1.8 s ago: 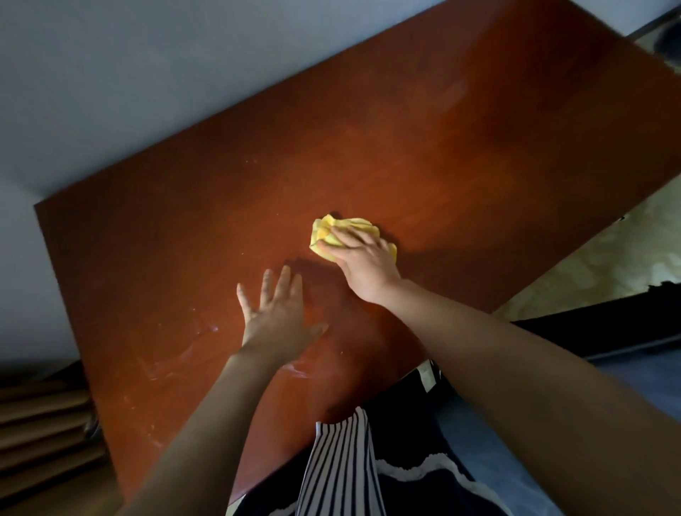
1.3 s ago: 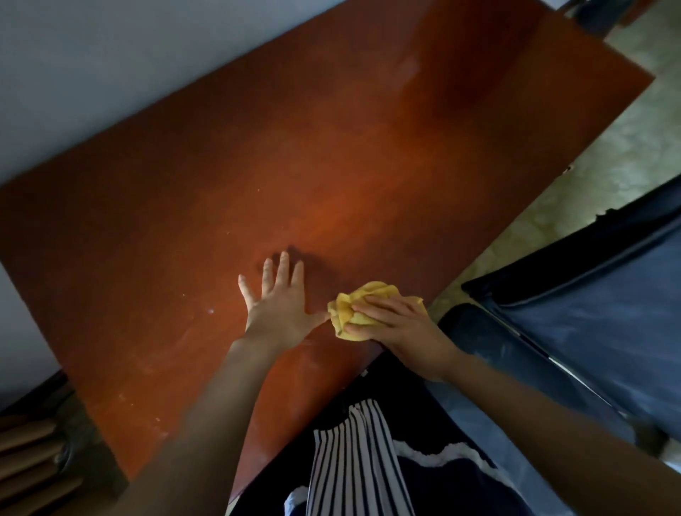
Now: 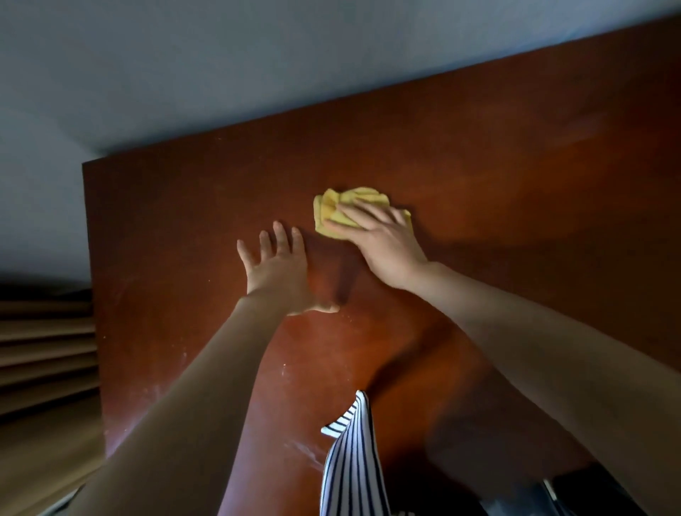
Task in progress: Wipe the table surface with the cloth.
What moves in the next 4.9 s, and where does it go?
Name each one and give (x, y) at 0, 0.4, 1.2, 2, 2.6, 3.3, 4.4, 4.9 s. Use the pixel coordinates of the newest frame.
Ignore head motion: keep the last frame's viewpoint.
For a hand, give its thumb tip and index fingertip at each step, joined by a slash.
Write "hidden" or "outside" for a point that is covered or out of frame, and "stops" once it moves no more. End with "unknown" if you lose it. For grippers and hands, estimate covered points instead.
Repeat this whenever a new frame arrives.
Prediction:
yellow cloth: (356, 213) (389, 350) (372, 120) (418, 361) (324, 164) (237, 185) (342, 107) (262, 147)
left hand: (338, 308)/(294, 223) (328, 321)/(292, 226) (327, 319)/(289, 224) (330, 321)/(292, 224) (272, 259)/(231, 197) (242, 260)/(181, 208) (314, 255)/(249, 195) (314, 254)/(248, 194)
right hand: (363, 236)/(325, 220) (417, 362)/(372, 372) (368, 137)/(349, 116) (444, 381)/(402, 383) (328, 181)/(303, 168) (241, 211)/(214, 201) (317, 122)/(310, 96) (244, 174)/(228, 150)

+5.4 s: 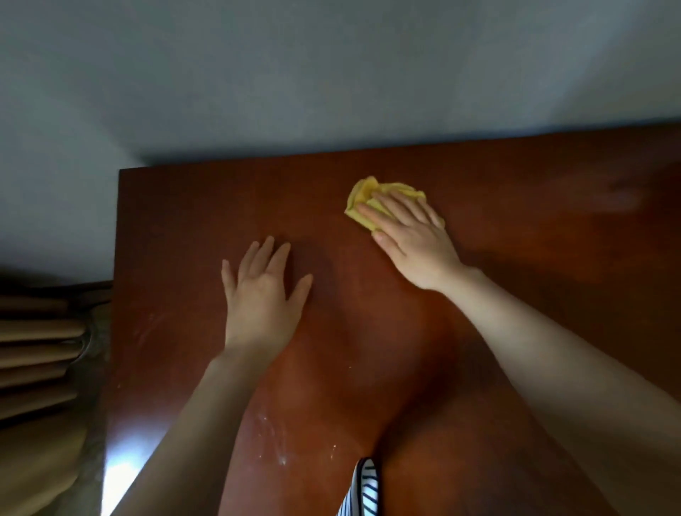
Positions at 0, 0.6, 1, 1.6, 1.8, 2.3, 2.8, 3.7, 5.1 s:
yellow cloth: (387, 205) (256, 195) (358, 286) (496, 186) (504, 166) (449, 279) (448, 465) outside (371, 344)
left hand: (307, 268)/(282, 232) (229, 287)/(217, 252) (304, 306)/(268, 256) (387, 335)/(356, 261) (387, 335)/(358, 260) (387, 375)/(365, 287) outside/(394, 411) outside/(414, 434) outside/(282, 465)
right hand: (375, 231)/(360, 202) (224, 241)/(216, 196) (356, 331)/(332, 301) (481, 207)/(471, 180) (482, 177)/(478, 158) (417, 307)/(411, 271) (424, 494)/(409, 451) outside/(648, 488) (386, 364)/(353, 345)

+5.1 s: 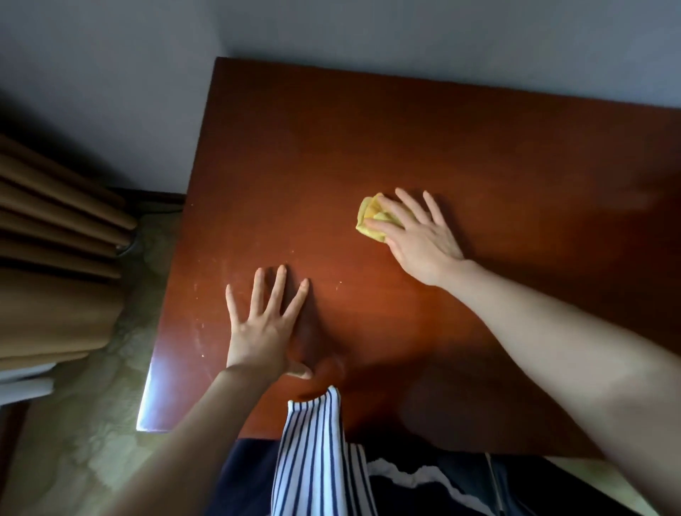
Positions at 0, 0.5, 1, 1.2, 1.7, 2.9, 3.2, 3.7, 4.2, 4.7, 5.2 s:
yellow cloth: (383, 218) (368, 264) (339, 410) (340, 411) (386, 239) (215, 377) (228, 409) (438, 408) (271, 381) (174, 435) (252, 367)
left hand: (314, 371)/(302, 273) (310, 378)/(301, 284) (271, 442)/(282, 346) (277, 432)/(293, 335) (307, 326)/(304, 238) (142, 427)/(165, 318) (150, 439)/(159, 330) (162, 440)/(165, 332) (144, 428)/(168, 333) (133, 396)/(169, 336) (123, 375)/(162, 323)
right hand: (391, 237)/(369, 217) (359, 286)/(343, 265) (320, 427)/(311, 402) (334, 430)/(318, 410) (387, 261)/(375, 240) (195, 395)/(193, 369) (216, 430)/(207, 405) (425, 415)/(435, 389) (253, 392)/(251, 366) (150, 465)/(142, 442) (249, 388)/(234, 366)

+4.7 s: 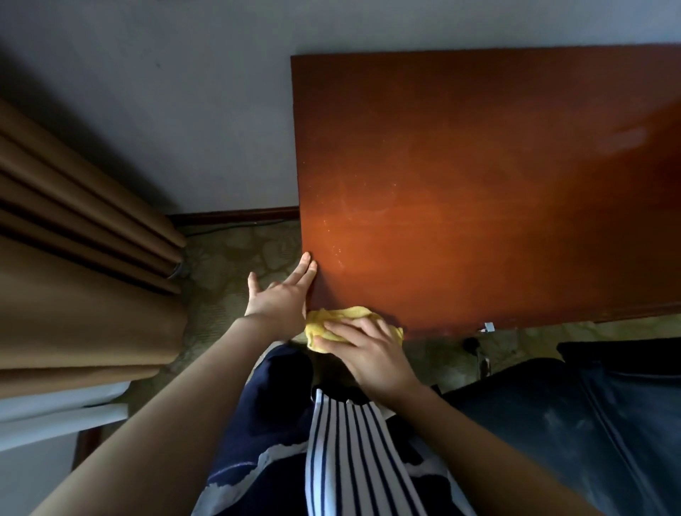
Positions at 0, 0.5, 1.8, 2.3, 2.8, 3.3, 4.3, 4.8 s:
yellow cloth: (347, 329) (391, 273) (325, 183) (360, 182) (402, 195) (352, 87) (399, 135) (358, 64)
left hand: (296, 313)/(314, 261) (290, 291)/(311, 248) (287, 240)/(283, 203) (339, 246)/(296, 204) (370, 213)/(293, 174) (372, 224)/(294, 170) (372, 211)/(293, 173) (373, 210)/(290, 170)
right hand: (336, 352)/(318, 342) (390, 293)/(376, 274) (333, 200)/(313, 195) (363, 198)/(343, 189) (412, 208)/(392, 206) (358, 95)/(342, 87) (404, 152)/(389, 136) (357, 76)/(345, 65)

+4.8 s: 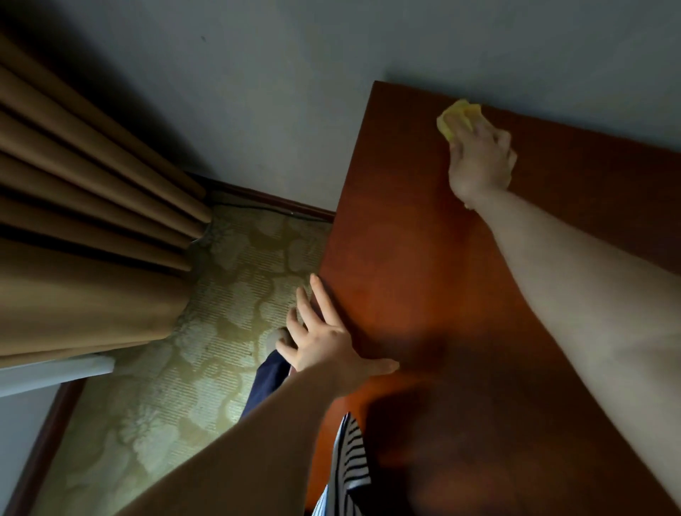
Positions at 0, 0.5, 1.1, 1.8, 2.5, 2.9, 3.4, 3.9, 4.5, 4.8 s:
yellow cloth: (464, 124) (365, 183) (440, 268) (415, 102) (367, 250) (344, 339) (293, 457) outside outside outside
left hand: (397, 361)/(304, 274) (394, 356)/(302, 268) (393, 363)/(310, 270) (394, 359)/(302, 271) (387, 364)/(311, 269) (284, 428)/(292, 343) (231, 462)/(266, 388) (257, 514)/(309, 393) (278, 515)/(322, 381) outside/(324, 381)
right hand: (456, 142)/(446, 117) (354, 201)/(329, 184) (441, 291)/(418, 267) (402, 113)/(385, 87) (355, 265)/(330, 235) (325, 355)/(310, 317) (251, 464)/(257, 435) outside outside outside/(449, 483)

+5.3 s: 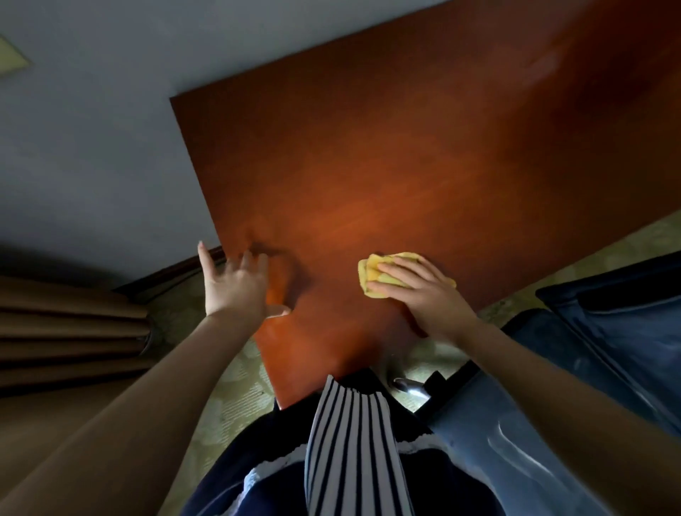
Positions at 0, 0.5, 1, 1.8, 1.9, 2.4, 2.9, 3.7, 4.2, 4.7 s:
yellow cloth: (396, 276) (435, 164) (329, 207) (393, 191) (379, 175) (297, 228) (377, 210) (275, 169) (332, 192) (332, 108)
left hand: (294, 305)/(261, 251) (318, 301)/(263, 238) (309, 305)/(260, 236) (310, 304)/(264, 238) (310, 299)/(266, 238) (261, 277)/(250, 236) (287, 237)/(238, 195) (253, 217)/(232, 194) (274, 226)/(219, 168) (270, 218)/(216, 158)
right hand: (414, 297)/(371, 283) (440, 177)/(418, 156) (324, 223)/(296, 210) (402, 207)/(376, 193) (381, 188)/(355, 168) (296, 244)/(265, 241) (388, 226)/(362, 221) (263, 187)/(241, 175) (347, 205)/(315, 205) (339, 118)/(314, 109)

